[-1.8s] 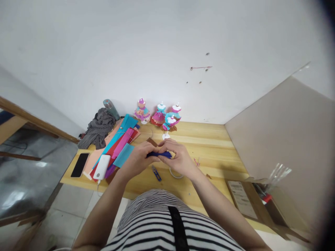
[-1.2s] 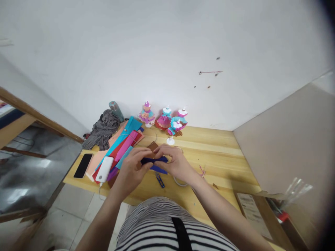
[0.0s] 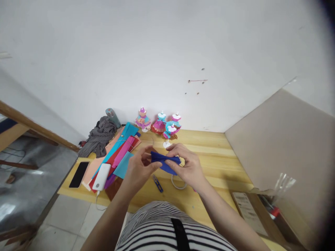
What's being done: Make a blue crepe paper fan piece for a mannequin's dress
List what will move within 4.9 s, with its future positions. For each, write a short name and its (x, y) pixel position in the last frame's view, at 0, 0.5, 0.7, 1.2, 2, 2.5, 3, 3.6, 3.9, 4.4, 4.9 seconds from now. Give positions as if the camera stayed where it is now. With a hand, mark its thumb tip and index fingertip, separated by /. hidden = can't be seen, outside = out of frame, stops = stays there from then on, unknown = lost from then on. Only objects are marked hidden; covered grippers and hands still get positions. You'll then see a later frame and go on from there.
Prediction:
dark blue crepe paper sheet: (165, 160) (171, 158) (168, 154) (176, 163) (177, 163) (178, 157) (178, 159) (180, 159) (180, 160) (177, 157) (175, 154)
left hand: (162, 163)/(156, 150) (169, 158)/(163, 156) (164, 153)/(159, 152) (170, 166)/(166, 162) (171, 167)/(167, 162) (171, 160)/(170, 155) (168, 160)/(166, 156) (170, 165)/(166, 160) (171, 164)/(166, 162) (166, 160)/(167, 155) (164, 157)/(164, 153)
right hand: (166, 158)/(167, 160) (171, 155)/(172, 153) (183, 157)/(188, 140) (177, 168)/(176, 158) (183, 167)/(182, 162) (182, 161)/(184, 156) (186, 162)/(188, 160) (192, 165)/(199, 164) (193, 164)/(199, 164) (187, 162)/(187, 156) (186, 158)/(184, 158)

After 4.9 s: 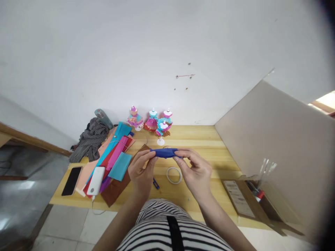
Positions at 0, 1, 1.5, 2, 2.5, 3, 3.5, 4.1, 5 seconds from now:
left hand: (155, 157)/(155, 153) (158, 162)/(155, 163) (157, 161)/(155, 157) (155, 157)/(157, 154) (154, 157)/(154, 156) (156, 161)/(153, 161) (156, 159)/(157, 151) (156, 158)/(158, 153) (156, 159)/(159, 155)
right hand: (176, 156)/(174, 156) (179, 159)/(179, 161) (177, 160)/(173, 155) (176, 156)/(172, 155) (173, 158)/(172, 157) (177, 159)/(176, 156) (175, 158)/(171, 155) stops

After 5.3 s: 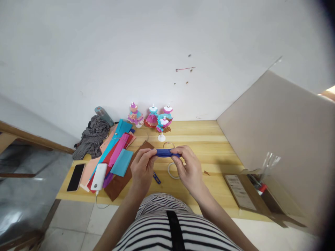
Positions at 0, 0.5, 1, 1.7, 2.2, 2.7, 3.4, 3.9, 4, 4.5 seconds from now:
dark blue crepe paper sheet: (164, 153) (162, 154) (163, 155) (163, 155) (166, 156) (167, 156) (168, 158) stops
left hand: (155, 155)/(157, 151) (153, 159)/(149, 155) (154, 157)/(155, 154) (153, 156)/(153, 157) (154, 157)/(154, 157) (154, 163)/(155, 161) (156, 164)/(157, 164) stops
right hand: (174, 155)/(170, 153) (175, 156)/(170, 153) (175, 157)/(170, 155) (174, 156)/(173, 157) (173, 156)/(177, 157) (178, 159)/(181, 159) (180, 161)/(182, 160) (181, 163)/(184, 164) stops

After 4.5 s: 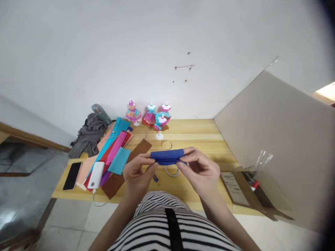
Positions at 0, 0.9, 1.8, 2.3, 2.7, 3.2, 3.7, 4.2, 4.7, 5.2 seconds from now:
dark blue crepe paper sheet: (167, 157) (164, 154) (163, 153) (162, 153) (163, 152) (164, 152) (167, 155) (165, 153) (163, 147) (165, 151)
left hand: (155, 164)/(154, 164) (154, 159)/(156, 154) (155, 157)/(155, 156) (153, 158)/(155, 157) (151, 158)/(153, 158) (155, 159)/(155, 157) (157, 163)/(157, 163) (155, 158)/(159, 154) (153, 156)/(156, 153) (156, 159)/(154, 158)
right hand: (178, 161)/(181, 164) (176, 158)/(171, 155) (175, 155)/(171, 155) (173, 157)/(171, 157) (173, 158)/(171, 158) (174, 158)/(176, 158) (177, 160)/(178, 159) (176, 158)/(172, 155) (174, 155)/(172, 154) (175, 159)/(175, 160)

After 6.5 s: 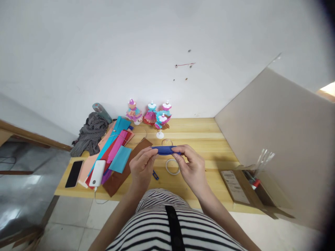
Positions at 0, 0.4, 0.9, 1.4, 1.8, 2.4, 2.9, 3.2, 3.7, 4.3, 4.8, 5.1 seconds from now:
dark blue crepe paper sheet: (165, 150) (165, 150) (165, 151) (167, 152) (165, 152) (164, 148) (163, 148) (162, 147) (162, 147) (161, 145) (163, 142) (157, 140)
left hand: (155, 154)/(158, 151) (156, 154)/(157, 153) (157, 156)/(156, 155) (157, 158)/(157, 158) (157, 158)/(156, 159) (155, 154)/(157, 149) (154, 154)/(156, 152) (154, 153)/(155, 152) (154, 153)/(154, 152) (153, 152)/(155, 148) (141, 150)/(140, 141) (159, 145)/(156, 151)
right hand: (175, 152)/(172, 152) (175, 154)/(173, 153) (176, 155)/(174, 154) (177, 158)/(177, 158) (176, 157)/(174, 154) (175, 153)/(171, 152) (174, 153)/(171, 153) (172, 152)/(171, 153) (171, 152)/(167, 148) (172, 149)/(167, 149) (172, 148)/(170, 148) (166, 146)/(163, 146)

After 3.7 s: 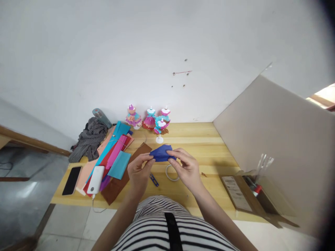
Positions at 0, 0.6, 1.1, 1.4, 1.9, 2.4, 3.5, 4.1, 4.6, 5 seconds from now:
dark blue crepe paper sheet: (161, 153) (160, 151) (162, 148) (156, 146) (153, 147) (152, 149) (156, 147) (154, 148) (159, 152) (157, 150)
left hand: (153, 159)/(153, 158) (152, 158)/(154, 154) (140, 156)/(139, 147) (158, 152)/(156, 157) (158, 147)/(152, 154) (155, 149)/(150, 157) (159, 148)/(153, 155) (157, 146)/(152, 154) (163, 155)/(157, 161) (159, 151)/(153, 158)
right hand: (170, 158)/(166, 154) (171, 155)/(166, 155) (171, 154)/(169, 154) (165, 152)/(162, 152) (163, 155)/(159, 153) (162, 158)/(159, 155) (163, 154)/(161, 148) (170, 160)/(168, 150) (169, 148)/(170, 155) (179, 148)/(179, 143)

